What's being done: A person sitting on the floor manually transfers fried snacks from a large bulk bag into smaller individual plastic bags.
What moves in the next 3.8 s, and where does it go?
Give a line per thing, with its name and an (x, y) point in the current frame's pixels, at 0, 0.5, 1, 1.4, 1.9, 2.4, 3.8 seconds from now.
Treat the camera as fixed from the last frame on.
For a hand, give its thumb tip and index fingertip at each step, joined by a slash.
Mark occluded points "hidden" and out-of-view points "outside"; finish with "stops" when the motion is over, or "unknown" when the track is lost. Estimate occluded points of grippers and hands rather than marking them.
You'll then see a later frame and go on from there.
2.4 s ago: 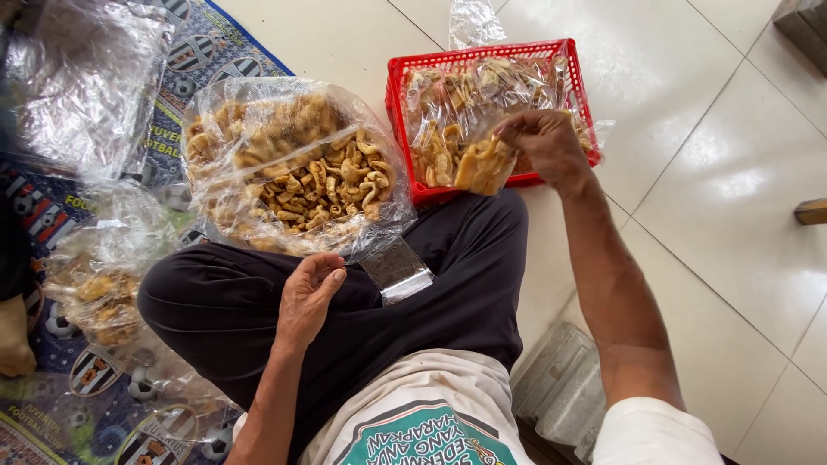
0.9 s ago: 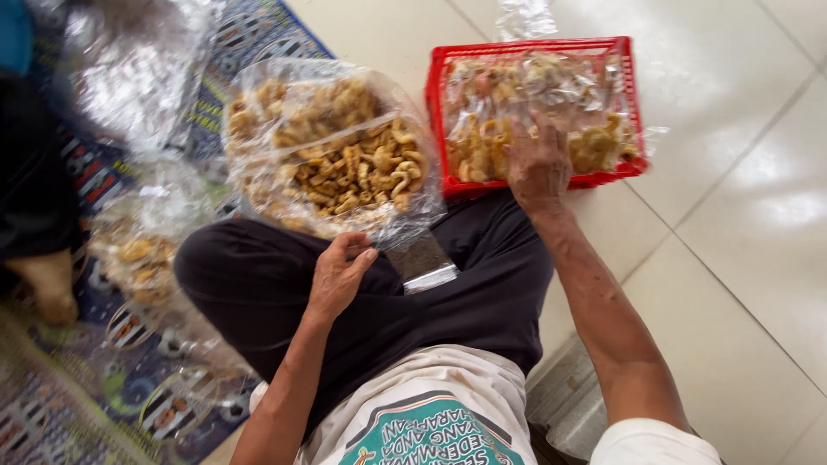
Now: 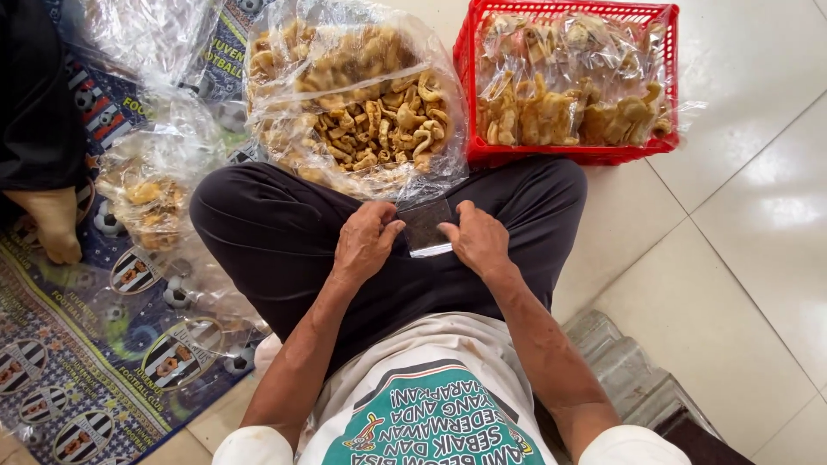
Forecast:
small clear plastic bag: (428, 227) (422, 233) (426, 228) (431, 242) (419, 264) (437, 232) (415, 265)
left hand: (403, 224)/(393, 212) (431, 270)/(433, 260) (437, 247)/(440, 247) (414, 226)/(419, 222) (401, 199)/(401, 192) (432, 228)/(432, 226) (413, 236)/(405, 200)
right hand: (442, 227)/(460, 214) (438, 250)/(448, 221) (446, 225)/(448, 211) (451, 219)/(439, 220) (444, 234)/(449, 212) (439, 231)/(445, 195) (440, 232)/(445, 211)

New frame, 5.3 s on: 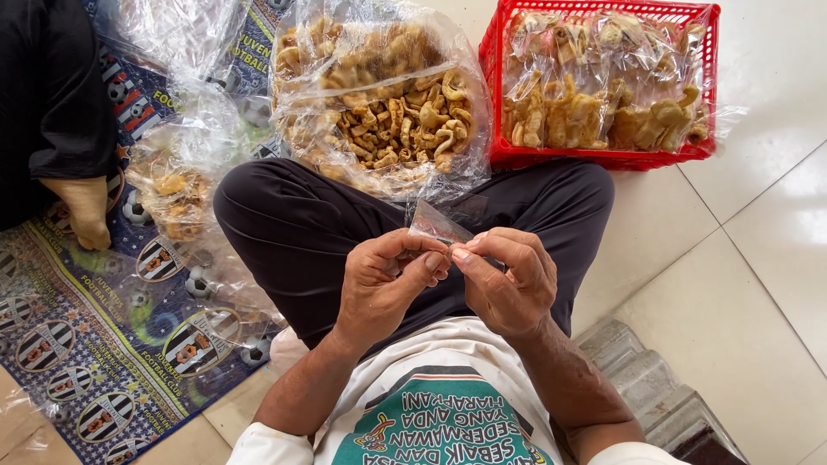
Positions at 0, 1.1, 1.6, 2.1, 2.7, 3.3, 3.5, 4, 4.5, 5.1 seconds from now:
small clear plastic bag: (439, 230) (419, 275) (428, 276) (448, 209) (459, 238) (462, 238) (463, 241) (462, 238) (453, 244) (464, 256)
left hand: (439, 261)/(447, 254) (427, 236)/(429, 197) (427, 248)/(436, 187) (449, 239)/(455, 225) (450, 238)/(455, 230) (450, 239)/(454, 231) (447, 238)/(453, 233) (448, 240)/(453, 234) (433, 235)/(443, 238) (438, 250)/(438, 213)
right hand: (458, 246)/(451, 254) (455, 243)/(446, 245) (457, 254)/(450, 256) (473, 220)/(465, 225) (474, 222)/(465, 231) (476, 224)/(464, 234) (475, 225)/(463, 234) (462, 238)/(460, 237) (458, 226)/(476, 207) (479, 218)/(492, 218)

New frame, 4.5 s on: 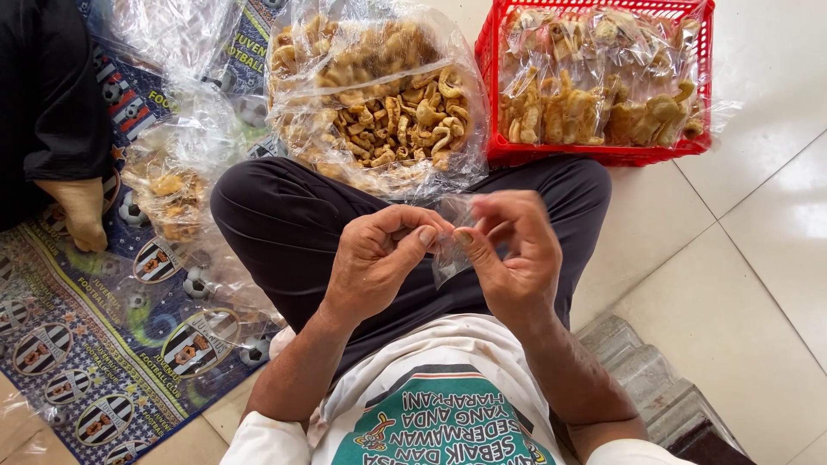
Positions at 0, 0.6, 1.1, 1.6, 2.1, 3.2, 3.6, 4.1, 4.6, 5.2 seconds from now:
small clear plastic bag: (451, 242) (463, 253) (454, 264) (452, 271) (449, 249) (452, 257) (452, 270) (458, 300) (482, 300) (423, 308)
left hand: (431, 232)/(441, 235) (436, 247)/(436, 210) (430, 233)/(433, 216) (425, 232)/(428, 216) (427, 243)/(443, 246) (432, 246)/(450, 242) (434, 247)/(451, 242) (430, 247)/(462, 249) (453, 244)/(454, 235) (446, 237)/(443, 247)
right hand: (456, 223)/(475, 204) (478, 215)/(490, 215) (461, 233)/(464, 208) (471, 230)/(466, 237) (474, 236)/(463, 248) (470, 237)/(463, 243) (468, 230)/(455, 236) (477, 239)/(470, 247) (458, 237)/(461, 238) (464, 248)/(465, 221)

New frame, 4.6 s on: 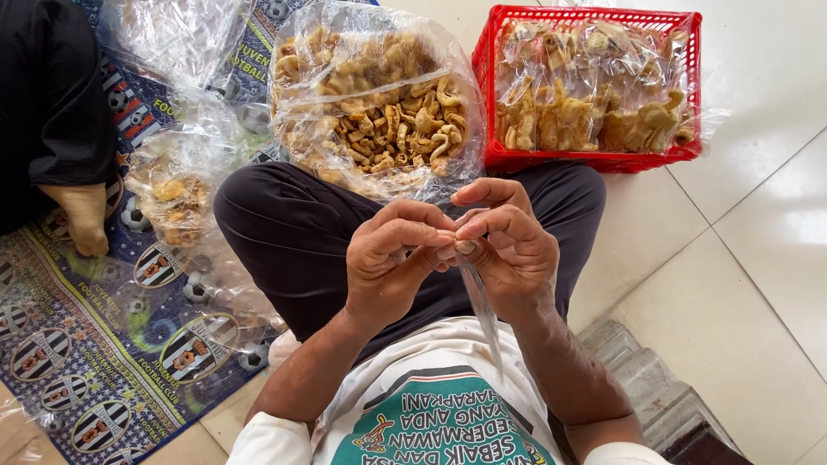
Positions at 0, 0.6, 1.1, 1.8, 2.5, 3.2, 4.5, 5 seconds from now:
small clear plastic bag: (481, 300) (423, 309) (422, 299) (389, 272) (402, 249) (434, 220) (429, 220) (415, 220)
left hand: (452, 245)/(453, 236) (445, 239)/(442, 249) (436, 238)/(437, 247) (429, 231)/(430, 232) (451, 222)/(451, 222) (344, 222)/(410, 194) (390, 198)/(386, 195) (386, 240)/(404, 160)
right hand: (457, 238)/(459, 239) (463, 249)/(464, 223) (464, 254)/(467, 259) (463, 271)/(455, 270) (468, 284)/(443, 274) (463, 231)/(452, 236) (483, 232)/(460, 238) (483, 223)/(443, 217)

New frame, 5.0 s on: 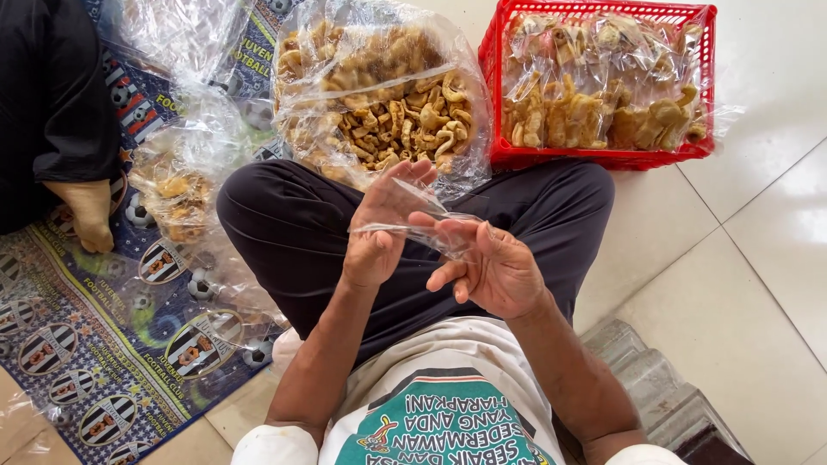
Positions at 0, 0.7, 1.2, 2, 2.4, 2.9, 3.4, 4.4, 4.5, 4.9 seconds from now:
small clear plastic bag: (416, 220) (395, 209) (344, 193) (333, 162) (333, 161) (335, 159) (339, 162) (343, 173) (340, 169) (349, 156)
fried snack piece: hidden hidden hidden hidden hidden (399, 113) (431, 176) (356, 190) (350, 185) (363, 168)
left hand: (387, 241)/(405, 159) (352, 198)/(365, 145) (285, 160)/(309, 120) (260, 135)/(283, 104) (263, 133)/(289, 104) (263, 131)/(291, 102) (267, 130)/(302, 97) (291, 146)/(312, 99) (293, 145)/(321, 106) (325, 144)/(324, 141)
right hand: (485, 222)/(445, 217) (434, 262)/(414, 234) (426, 249)/(413, 232) (402, 137)/(411, 130) (405, 129)/(409, 123) (398, 123)/(405, 111) (444, 180)/(449, 175) (372, 212)/(378, 190) (366, 206)/(376, 187) (368, 189)/(381, 180)

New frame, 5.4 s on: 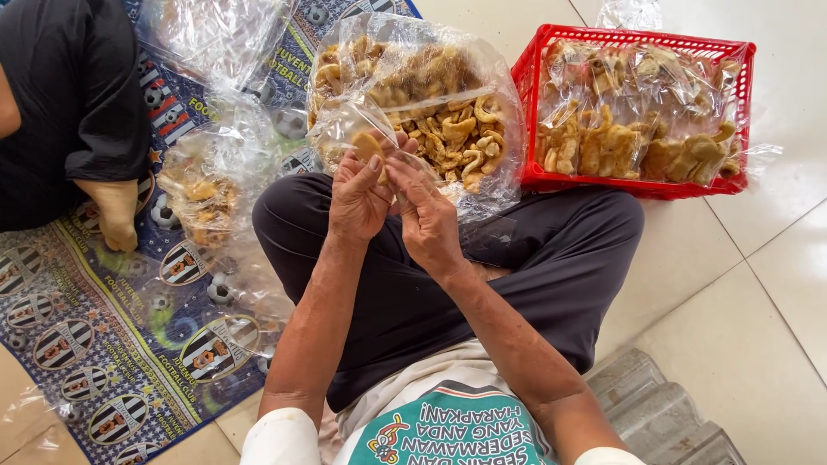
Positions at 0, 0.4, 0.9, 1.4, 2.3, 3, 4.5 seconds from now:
small clear plastic bag: (362, 142) (377, 134) (378, 155) (377, 153) (375, 152) (375, 157) (380, 164)
fried snack piece: (371, 151) (391, 152) (387, 169) (378, 167) (374, 165) (371, 172) (371, 175)
left hand: (376, 160)/(374, 135) (385, 170)/(393, 141) (370, 153)/(373, 134) (367, 146)/(370, 134) (369, 149)/(372, 140) (347, 146)/(349, 114) (356, 144)/(368, 130)
right hand: (398, 186)/(386, 160) (396, 180)/(396, 153) (422, 193)/(396, 170) (422, 212)/(397, 165) (399, 190)/(390, 166) stops

